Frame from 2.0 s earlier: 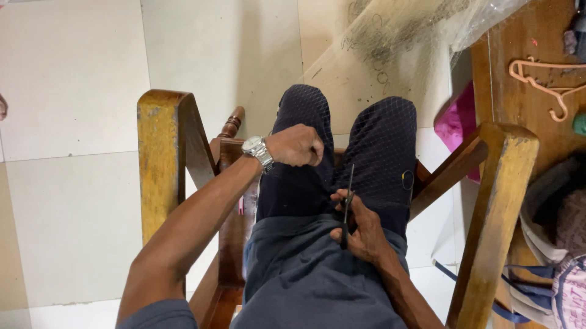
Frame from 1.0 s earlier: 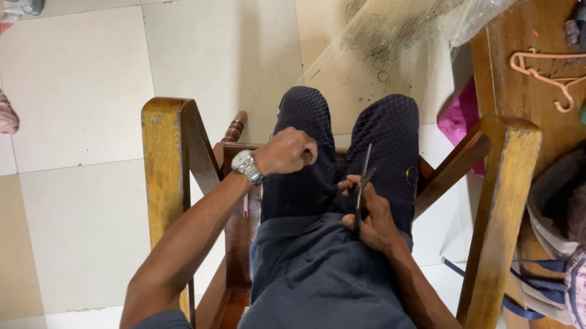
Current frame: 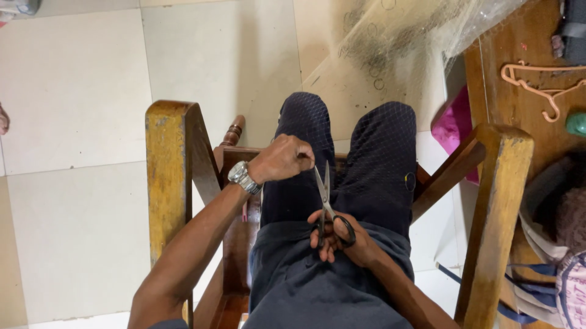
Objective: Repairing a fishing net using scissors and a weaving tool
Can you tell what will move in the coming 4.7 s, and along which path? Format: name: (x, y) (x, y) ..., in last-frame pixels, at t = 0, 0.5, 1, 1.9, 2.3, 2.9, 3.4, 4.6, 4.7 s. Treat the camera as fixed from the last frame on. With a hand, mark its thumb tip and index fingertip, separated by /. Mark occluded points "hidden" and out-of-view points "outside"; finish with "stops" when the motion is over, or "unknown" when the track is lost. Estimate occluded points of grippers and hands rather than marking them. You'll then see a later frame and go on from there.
black-handled scissors: (326, 205) (323, 201) (318, 194) (350, 197) (341, 199) (325, 195) (321, 191) (330, 195) (328, 195)
left hand: (313, 165)/(314, 165) (313, 163)/(311, 164) (314, 167)/(315, 167) (318, 159)/(327, 153) (303, 163)/(319, 150) (309, 162)/(314, 144) stops
right hand: (335, 219)/(309, 219) (329, 213)/(306, 215) (315, 205)/(303, 206) (341, 222)/(339, 210) (333, 224)/(332, 211) (313, 220)/(329, 211) (308, 215)/(323, 202) (319, 222)/(330, 208) (317, 222)/(330, 209)

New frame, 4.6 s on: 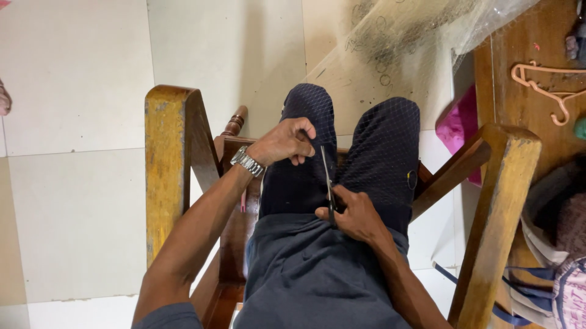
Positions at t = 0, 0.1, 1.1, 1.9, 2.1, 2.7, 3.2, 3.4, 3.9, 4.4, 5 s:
black-handled scissors: (330, 187) (328, 187) (320, 182) (346, 190) (373, 193) (344, 180) (349, 187) (353, 183) (355, 148) (351, 157) (345, 158)
left hand: (312, 153)/(315, 138) (312, 152)/(314, 137) (311, 149)/(311, 135) (311, 156)/(314, 146) (306, 156)/(316, 140) (300, 187)/(298, 176) (306, 193)/(301, 191) (309, 192)/(309, 176) (315, 200)/(317, 189) (310, 151)/(311, 153) (304, 147)/(300, 148)
right hand: (317, 214)/(329, 201) (315, 214)/(329, 201) (306, 205)/(319, 197) (329, 218)/(335, 202) (355, 228)/(355, 205) (324, 208)/(331, 172) (328, 218)/(333, 179) (333, 219)/(336, 181) (332, 176)/(339, 152) (326, 185)/(333, 165) (324, 184)/(329, 165)

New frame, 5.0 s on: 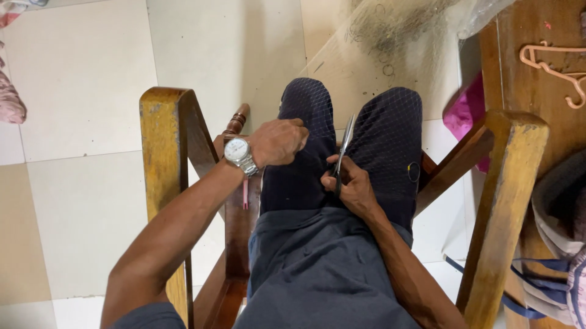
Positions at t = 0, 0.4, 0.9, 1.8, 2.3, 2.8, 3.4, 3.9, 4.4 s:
black-handled scissors: (342, 154) (340, 156) (310, 190) (302, 180) (296, 169) (296, 168) (316, 184) (306, 171) (352, 189)
left hand: (300, 145)/(297, 146) (295, 144)/(293, 147) (291, 139)/(290, 141) (291, 140)/(290, 140) (290, 142)/(292, 139) (290, 142)/(289, 140) (290, 142)/(291, 141) (289, 141)/(291, 141) (284, 160)/(276, 154)
right hand: (322, 181)/(328, 162) (321, 182)/(325, 163) (307, 210)/(297, 201) (294, 198)/(290, 193) (283, 191)/(289, 186) (286, 192)/(295, 187) (329, 191)/(305, 200) (317, 178)/(295, 186) (344, 225)/(331, 191)

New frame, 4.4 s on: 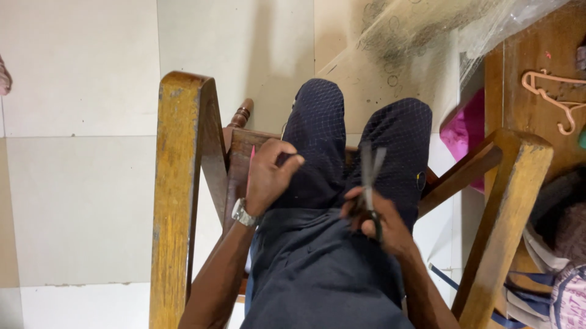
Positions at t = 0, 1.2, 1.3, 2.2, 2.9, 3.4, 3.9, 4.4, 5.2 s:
black-handled scissors: (369, 192) (378, 185) (385, 184) (572, 209) (525, 180) (535, 168) (523, 171) (527, 175) (529, 176)
pink netting needle: (253, 157) (253, 157) (253, 157) (253, 157) (253, 157) (252, 165) (249, 165) (251, 152) (400, 180)
left hand: (302, 158)/(295, 151) (342, 182)/(337, 174) (343, 190)/(342, 178) outside (310, 208)/(307, 215) (270, 186)/(267, 187) (249, 181)/(245, 177) (252, 165)/(256, 162) (338, 200)/(346, 180)
right hand: (361, 227)/(345, 193) (360, 214)/(370, 180) (366, 213)/(374, 179) (531, 227)/(560, 217) (516, 205)/(551, 187) (518, 199)/(554, 172) (508, 200)/(535, 187) (547, 211)/(550, 191) (385, 182)/(375, 176)

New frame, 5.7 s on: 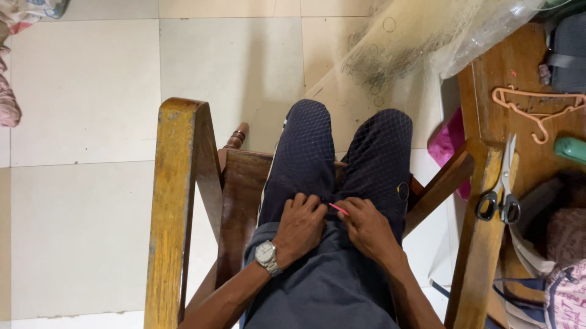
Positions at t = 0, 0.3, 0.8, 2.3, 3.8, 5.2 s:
pink netting needle: (341, 210) (346, 205) (373, 187) (349, 195) (348, 193) (362, 149)
left hand: (322, 220)/(322, 216) (322, 221)/(321, 216) (324, 222)/(317, 221) (336, 175)/(325, 162) (332, 167)/(330, 165) (312, 163)/(312, 162)
right hand: (339, 214)/(335, 206) (340, 210)/(335, 203) (364, 187)/(357, 180) (336, 204)/(330, 191) (334, 204)/(331, 208) (355, 158)/(349, 150)

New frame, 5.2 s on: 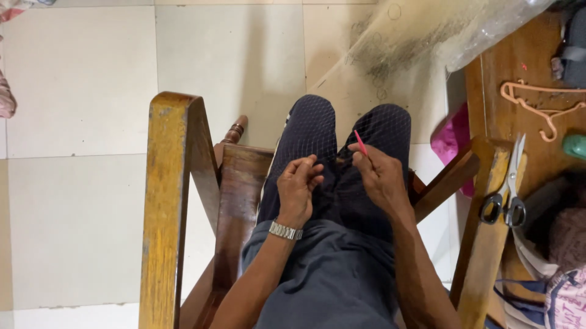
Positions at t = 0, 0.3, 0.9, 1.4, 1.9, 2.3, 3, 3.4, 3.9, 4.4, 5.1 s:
pink netting needle: (363, 148) (358, 160) (358, 177) (358, 174) (332, 166) (330, 163) (328, 166) (324, 166) (299, 160) (293, 158) (295, 200)
translucent fishing net: (378, 69) (372, 68) (375, 70) (377, 71) (362, 72) (355, 74) (352, 79) (354, 79) (350, 80) (351, 80) (361, 77)
left hand: (311, 161)/(310, 160) (312, 161)/(311, 160) (310, 162)/(309, 163) (307, 160)/(306, 161) (307, 170)/(309, 173) (307, 169)/(309, 173) (307, 167)/(309, 166) (311, 169)/(312, 169) (309, 167)/(308, 168) (312, 169)/(311, 170) (309, 171)/(310, 173)
right hand: (356, 157)/(349, 149) (357, 170)/(353, 168) (357, 185)/(354, 184) (359, 185)/(353, 179) (339, 175)/(335, 164) (338, 168)/(334, 159) (338, 171)/(334, 162) (332, 168)/(329, 164) (310, 165)/(304, 152) (300, 165)/(298, 153) (297, 207)/(289, 204)

